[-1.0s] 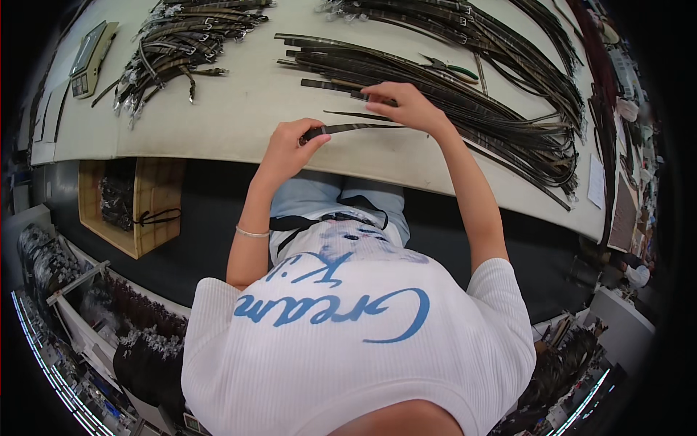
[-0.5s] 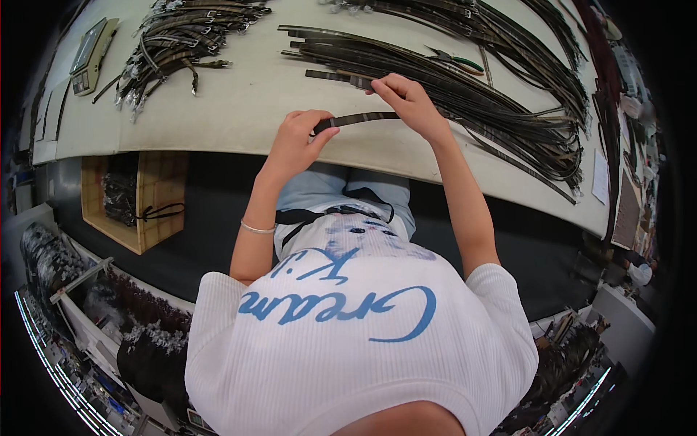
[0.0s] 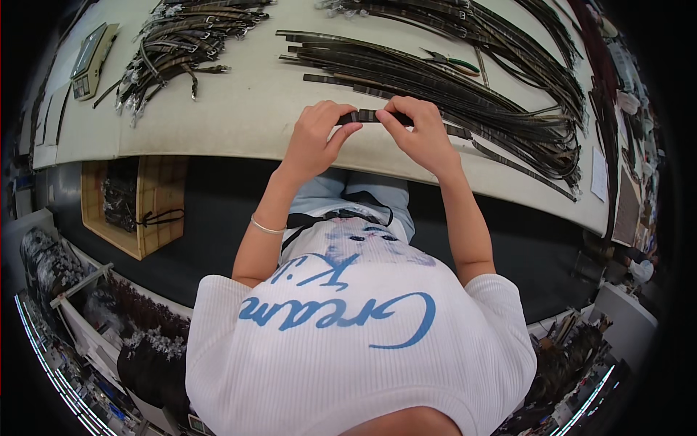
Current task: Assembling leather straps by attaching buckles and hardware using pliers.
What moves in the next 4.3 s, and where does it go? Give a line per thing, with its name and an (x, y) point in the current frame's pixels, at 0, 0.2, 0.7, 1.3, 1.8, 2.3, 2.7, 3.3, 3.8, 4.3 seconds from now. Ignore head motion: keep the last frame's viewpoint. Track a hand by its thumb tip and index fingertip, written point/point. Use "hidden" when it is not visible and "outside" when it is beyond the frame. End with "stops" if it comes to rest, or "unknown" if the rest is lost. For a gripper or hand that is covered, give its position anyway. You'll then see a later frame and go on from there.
dark leather strap with buckle: (460, 132) (462, 133) (466, 137) (462, 140) (464, 167) (469, 153) (424, 134) (432, 124) (434, 107) (474, 48)
left hand: (356, 127)/(351, 112) (359, 126)/(354, 112) (368, 130)/(365, 116) (368, 128)/(370, 110) (352, 107)/(344, 98) (329, 88)/(324, 97) (315, 101)/(305, 115) (274, 87)/(247, 115) (274, 60)/(252, 87) (325, 16)/(313, 27)
right hand: (380, 112)/(388, 114) (383, 113)/(392, 115) (386, 118)/(390, 124) (375, 126)/(381, 117) (373, 134)/(378, 118) (378, 133)/(385, 117) (405, 138)/(405, 121) (494, 144)/(498, 146) (573, 183)/(577, 169) (611, 129)/(611, 125)

